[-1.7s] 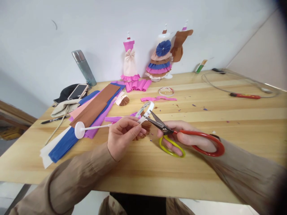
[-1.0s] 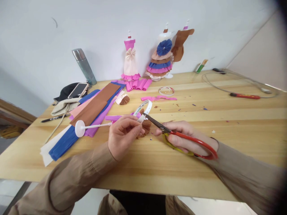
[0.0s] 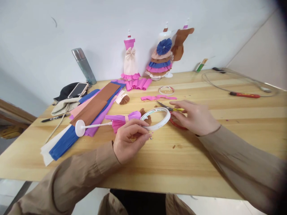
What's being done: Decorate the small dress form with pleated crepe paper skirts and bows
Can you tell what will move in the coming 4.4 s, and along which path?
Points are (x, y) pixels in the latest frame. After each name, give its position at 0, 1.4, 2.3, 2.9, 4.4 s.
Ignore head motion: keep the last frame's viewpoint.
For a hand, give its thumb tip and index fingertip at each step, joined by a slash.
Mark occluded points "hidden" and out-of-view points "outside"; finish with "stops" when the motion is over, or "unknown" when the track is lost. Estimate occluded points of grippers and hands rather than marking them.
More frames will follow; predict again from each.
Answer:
white tape roll: (156, 118) (166, 104) (182, 106) stops
dress form with magenta dress and brown fan: (118, 122) (118, 122) (118, 122) (118, 122) (127, 120)
small cut piece of tape: hidden (147, 125) (154, 132) (154, 128) (154, 122)
left hand: (151, 134)/(152, 137) (145, 127)/(146, 133) (152, 135)/(153, 139) (149, 136)/(155, 128) (130, 123)/(134, 113)
right hand: (173, 111)/(169, 107) (178, 105)/(172, 109) (159, 128)/(161, 135) (161, 127)/(165, 134) (160, 120)/(162, 125)

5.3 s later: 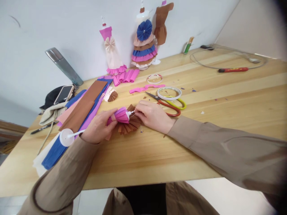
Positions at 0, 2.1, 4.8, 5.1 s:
left hand: (119, 119)/(123, 109) (117, 116)/(120, 109) (120, 125)/(125, 116) (120, 125)/(123, 115)
right hand: (136, 111)/(136, 116) (131, 114)/(133, 118) (131, 111)/(134, 122) (134, 108)/(136, 118)

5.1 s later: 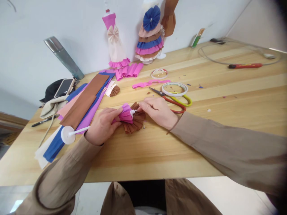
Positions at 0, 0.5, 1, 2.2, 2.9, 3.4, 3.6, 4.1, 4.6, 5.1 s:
dress form with magenta dress and brown fan: (117, 117) (118, 117) (118, 117) (120, 117) (107, 105) (60, 78) (7, 64) (77, 94) (99, 103) (99, 104)
left hand: (122, 120)/(125, 110) (121, 120)/(126, 109) (121, 120)/(125, 109) (120, 121)/(127, 111) (114, 110)/(94, 79) (82, 95)/outside (41, 74)/outside (63, 87)/(81, 84) (88, 93)/(102, 93) (81, 99)/(103, 88)
right hand: (137, 103)/(139, 114) (139, 115)/(141, 117) (137, 116)/(139, 118) (137, 113)/(139, 117) (140, 106)/(136, 101) (127, 114)/(119, 104) (130, 112)/(121, 103) (120, 113)/(117, 114) (112, 139)/(119, 140) (116, 138)/(116, 141)

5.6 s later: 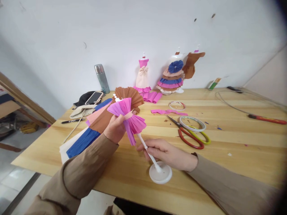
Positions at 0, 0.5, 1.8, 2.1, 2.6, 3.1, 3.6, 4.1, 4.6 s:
dress form with magenta dress and brown fan: (131, 122) (128, 120) (142, 127) (143, 126) (143, 125) (142, 124) (141, 123) (143, 126) (140, 124)
left hand: (125, 114)/(132, 106) (122, 108)/(125, 104) (139, 118)/(141, 119) (140, 118)/(140, 119) (140, 118)/(141, 118) (138, 117)/(142, 116) (140, 116)/(142, 117) (141, 116)/(143, 118) (139, 115)/(140, 118)
right hand: (143, 149)/(138, 153) (140, 147)/(135, 149) (150, 129)/(148, 133) (151, 128)/(149, 133) (153, 126)/(150, 128) (154, 124)/(153, 126) (154, 125)/(152, 121) (149, 120)/(148, 122) (146, 127)/(149, 136)

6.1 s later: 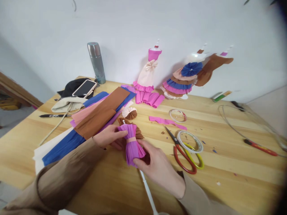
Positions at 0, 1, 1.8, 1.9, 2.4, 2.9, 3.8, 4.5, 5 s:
dress form with magenta dress and brown fan: (133, 148) (129, 171) stops
narrow pink crepe paper strip: (167, 122) (167, 122) (155, 121) (153, 128) (145, 150) (155, 146) (148, 162) (141, 141) (140, 151)
left hand: (133, 132)/(131, 138) (123, 124)/(118, 132) (116, 121)/(121, 136) (121, 125)/(125, 133) (150, 167)/(146, 152) (125, 136)/(131, 143) (144, 183)/(141, 181) (130, 150)/(127, 151) (136, 155)/(139, 142)
right hand: (136, 159)/(133, 146) (154, 135)/(150, 133) (159, 128)/(153, 122) (159, 132)/(154, 126) (144, 153)/(140, 139) (153, 153)/(155, 131) (155, 142)/(152, 132) (153, 155)/(160, 153) (148, 171)/(151, 169)

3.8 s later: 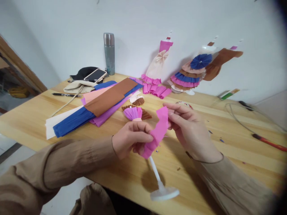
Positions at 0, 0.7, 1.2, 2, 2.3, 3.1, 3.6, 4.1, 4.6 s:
narrow pink crepe paper strip: (157, 133) (150, 115) (149, 122) (150, 126) (150, 125) (155, 133) (150, 137) (153, 139) (159, 133)
left hand: (156, 139)/(151, 141) (144, 110)/(139, 116) (149, 114)/(150, 109) (150, 120)/(150, 105) (151, 119)/(149, 104) (158, 139)/(160, 118) (158, 129)/(150, 120) unknown
right hand: (165, 112)/(162, 106) (162, 127)/(168, 129) (157, 137)/(160, 138) (151, 135)/(160, 142) (149, 138)/(158, 144) (158, 116)/(156, 125) (156, 120)/(158, 123) (159, 118)/(161, 121) (162, 116)/(164, 118)

